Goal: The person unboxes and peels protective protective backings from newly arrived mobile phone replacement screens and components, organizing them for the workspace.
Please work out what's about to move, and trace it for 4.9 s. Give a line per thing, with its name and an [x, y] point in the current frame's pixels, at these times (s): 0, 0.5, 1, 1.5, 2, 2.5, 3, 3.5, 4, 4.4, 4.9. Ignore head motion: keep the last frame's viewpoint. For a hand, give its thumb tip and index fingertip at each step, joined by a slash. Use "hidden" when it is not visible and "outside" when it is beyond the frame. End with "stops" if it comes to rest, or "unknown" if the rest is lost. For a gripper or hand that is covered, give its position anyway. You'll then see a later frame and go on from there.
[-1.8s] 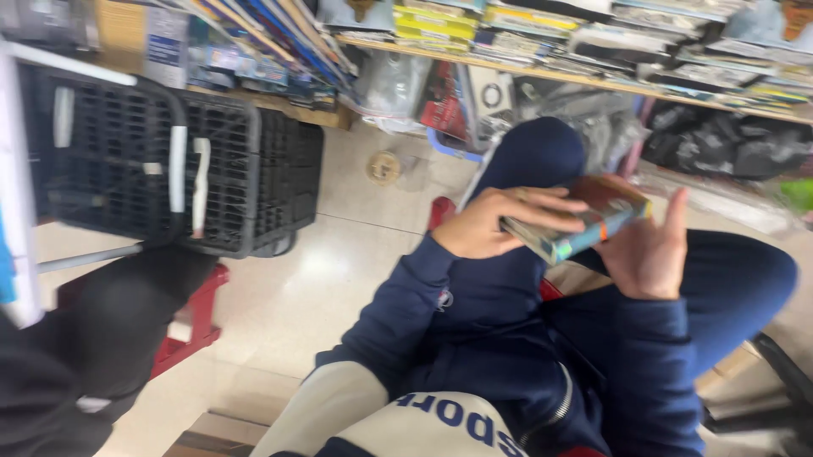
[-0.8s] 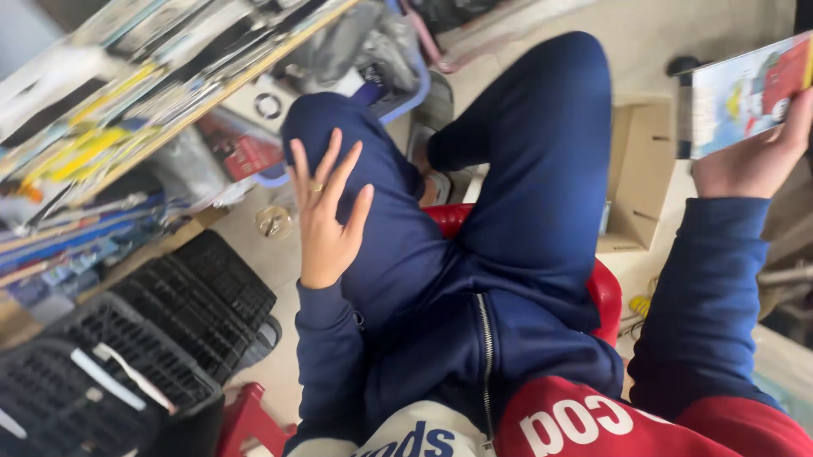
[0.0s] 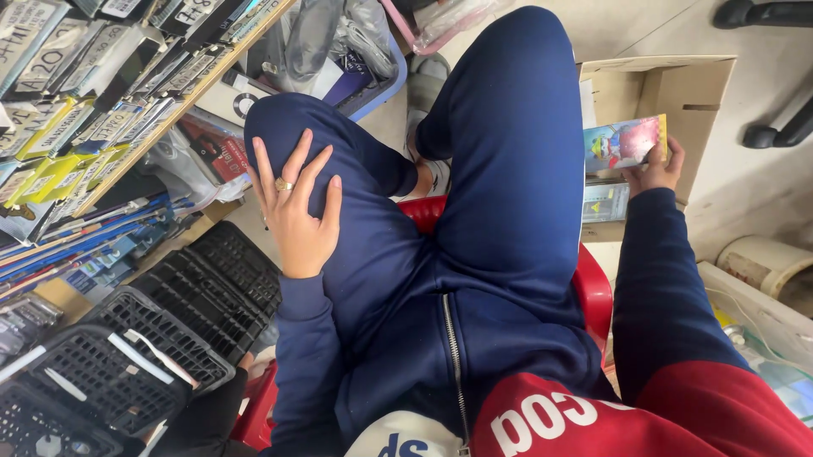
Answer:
colorful screen protector package: [624, 143] [591, 149] hidden hidden hidden hidden hidden hidden hidden hidden hidden
gray-black screen protector package: [22, 218] [22, 218] [22, 218] [22, 218] [22, 218] outside outside [422, 139] [490, 129] [516, 111] [556, 122]
left hand: [333, 176]/[333, 150] [331, 172]/[335, 148] [337, 173]/[339, 150] [340, 178]/[342, 151] [113, 230]/[171, 189] outside/[55, 187] [54, 324]/[56, 292] [358, 154]/[374, 143] [437, 170]/[436, 129] [433, 143]/[419, 124] [439, 167]/[428, 136]
right hand: [656, 145]/[662, 138] [609, 152]/[614, 144] [570, 161]/[568, 153] [583, 147]/[580, 140] [637, 104]/[638, 78] [681, 48]/[680, 2] [656, 106]/[655, 87] [494, 174]/[434, 133] [518, 97]/[506, 76] [544, 94]/[540, 69] [590, 108]/[626, 75]

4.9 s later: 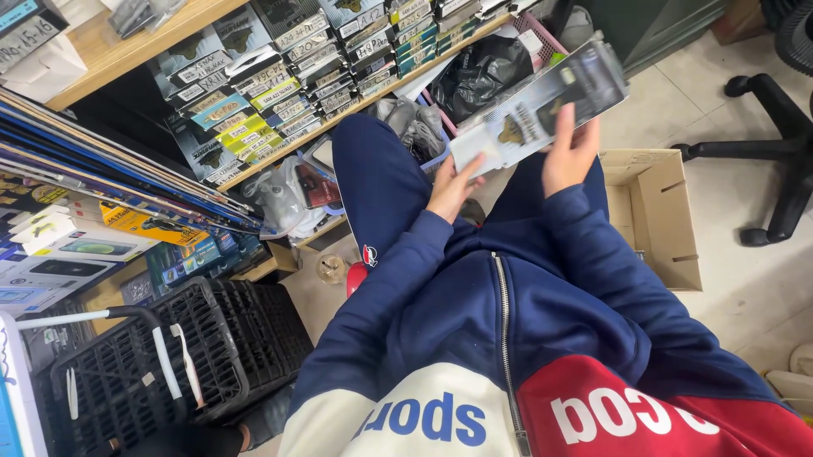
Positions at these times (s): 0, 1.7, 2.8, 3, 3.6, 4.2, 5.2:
gray-black screen protector package: [549, 104] hidden [686, 276] stops
stack of white sleeves: [467, 152] [461, 156] [472, 169] [472, 169] [476, 176] [476, 176] [469, 183]
single white sleeve: hidden [473, 175] [486, 181] [484, 181] [484, 190] [491, 185] [479, 189]
black screen protector with gold logo: hidden hidden hidden hidden hidden [529, 128] [509, 139]
left hand: [485, 153]/[478, 150] [473, 163]/[472, 156] [483, 167]/[477, 158] [484, 167]/[478, 162] [493, 172]/[489, 173] [491, 168]/[491, 170] [481, 158]/[483, 163]
right hand: [568, 110]/[583, 96] [659, 119]/[638, 123] [514, 139]/[515, 131] [520, 134]/[513, 134] [503, 150]/[504, 148] [548, 119]/[544, 136] [521, 132]/[517, 108]

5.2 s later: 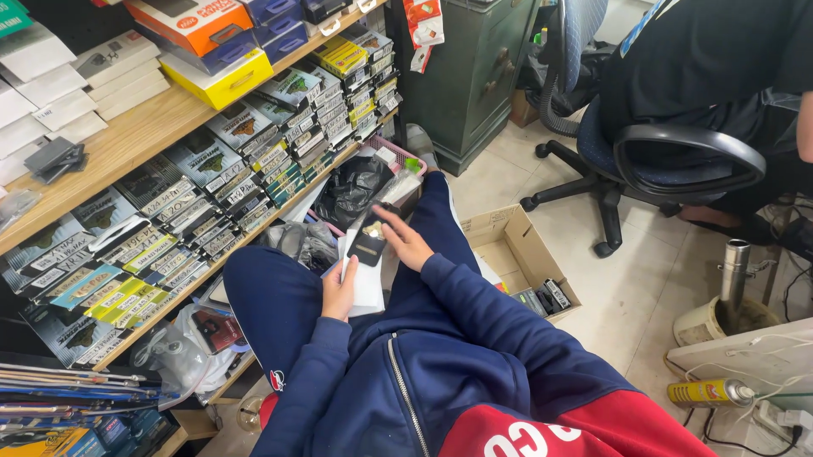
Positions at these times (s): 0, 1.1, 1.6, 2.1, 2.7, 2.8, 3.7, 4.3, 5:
black screen protector with gold logo: [373, 235] [375, 241] [374, 237] [372, 232] [359, 232] [360, 231] [354, 233] [376, 239] [380, 239]
left hand: [358, 255]/[362, 259] [360, 258]/[365, 264] [357, 257]/[362, 262] [354, 259]/[357, 261] [347, 258]/[350, 256] [347, 258]/[350, 257] [345, 257]/[346, 255] [360, 259]/[365, 262] [362, 258]/[366, 265]
right hand: [381, 227]/[372, 210] [378, 227]/[376, 210] [368, 242]/[362, 225] [362, 260]/[350, 249] [360, 264]/[345, 260] [364, 256]/[350, 258] [360, 268]/[347, 270] [381, 226]/[383, 203] [385, 224]/[387, 203]

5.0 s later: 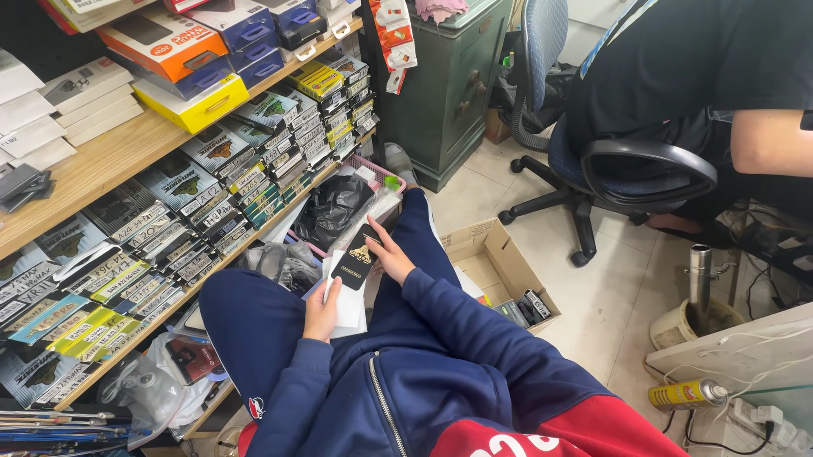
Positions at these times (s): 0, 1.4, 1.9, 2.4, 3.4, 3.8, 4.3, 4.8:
black screen protector with gold logo: [361, 255] [355, 252] [356, 253] [350, 248] [351, 249] [357, 254] [355, 251] [347, 247]
right hand: [366, 240]/[367, 219] [348, 266]/[342, 250] [357, 251]/[358, 225] [362, 240]/[362, 218] [345, 271]/[336, 250] [360, 243]/[361, 220] [345, 268]/[335, 251] [344, 282]/[332, 272]

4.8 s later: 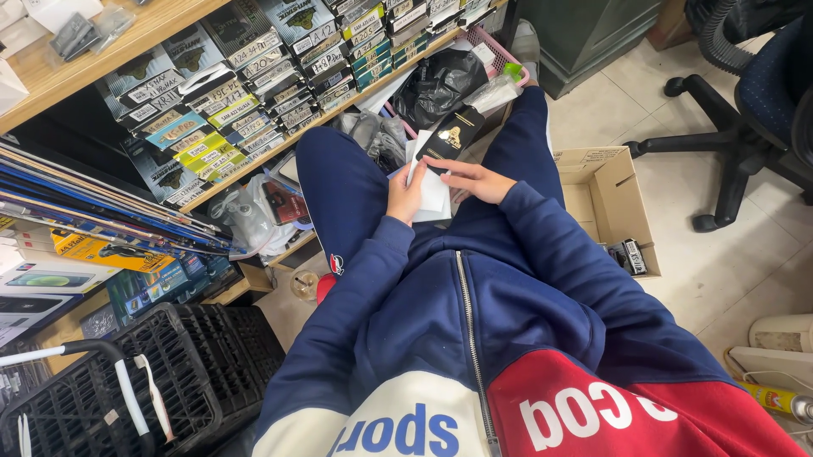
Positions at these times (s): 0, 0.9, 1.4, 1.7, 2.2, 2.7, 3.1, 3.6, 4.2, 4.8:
stack of white sleeves: [423, 182] [426, 186] [428, 182] [432, 180] [426, 175] [430, 166] [430, 163] [422, 161] [431, 182] [435, 183]
single white sleeve: [433, 189] [438, 193] [440, 191] [444, 188] [445, 192] [453, 194] [452, 192] [444, 189] [477, 149] [638, 236]
black screen protector with gold logo: [451, 137] [462, 141] [462, 142] [470, 139] [481, 130] [477, 127] [467, 137] [448, 143] hidden hidden
left hand: [425, 161]/[431, 165] [435, 163]/[438, 169] [438, 162]/[442, 168] [449, 165]/[448, 165] [435, 163]/[438, 167] [445, 166]/[448, 172] [444, 166]/[446, 172] [437, 162]/[440, 168] [425, 160]/[438, 165] [431, 165]/[448, 168]
right hand: [439, 176]/[429, 162] [441, 172]/[433, 148] [479, 130]/[490, 114] [472, 133]/[472, 136] [485, 126]/[484, 129] [486, 122]/[481, 127] [469, 136]/[468, 128] [461, 146]/[458, 139] [505, 128]/[508, 114] [660, 236]/[666, 237]

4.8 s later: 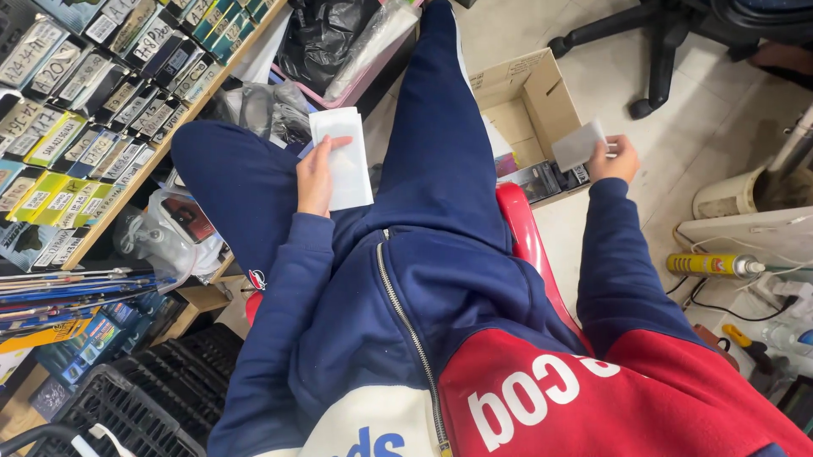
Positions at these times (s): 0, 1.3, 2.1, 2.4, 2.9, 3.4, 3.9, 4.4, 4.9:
stack of white sleeves: [342, 159] [355, 160] [358, 163] [361, 164] [357, 161] [354, 169] stops
black screen protector with gold logo: hidden hidden hidden hidden [371, 88] [363, 105] [354, 108] [361, 108] [361, 110]
left hand: [329, 139]/[351, 137] [357, 150]/[345, 123] [353, 143]/[361, 141] [355, 145]/[363, 145] [347, 140]/[357, 148] [343, 136]/[352, 138] [336, 138]/[342, 136] [343, 136]/[350, 134] [343, 137]/[351, 138]
right hand: [599, 140]/[605, 139] [367, 121]/[364, 101] [366, 106]/[368, 119] [370, 103]/[370, 104] [381, 80]/[388, 101] [373, 87]/[377, 101] [352, 119]/[333, 95] [370, 90]/[370, 54] [355, 114]/[343, 92]

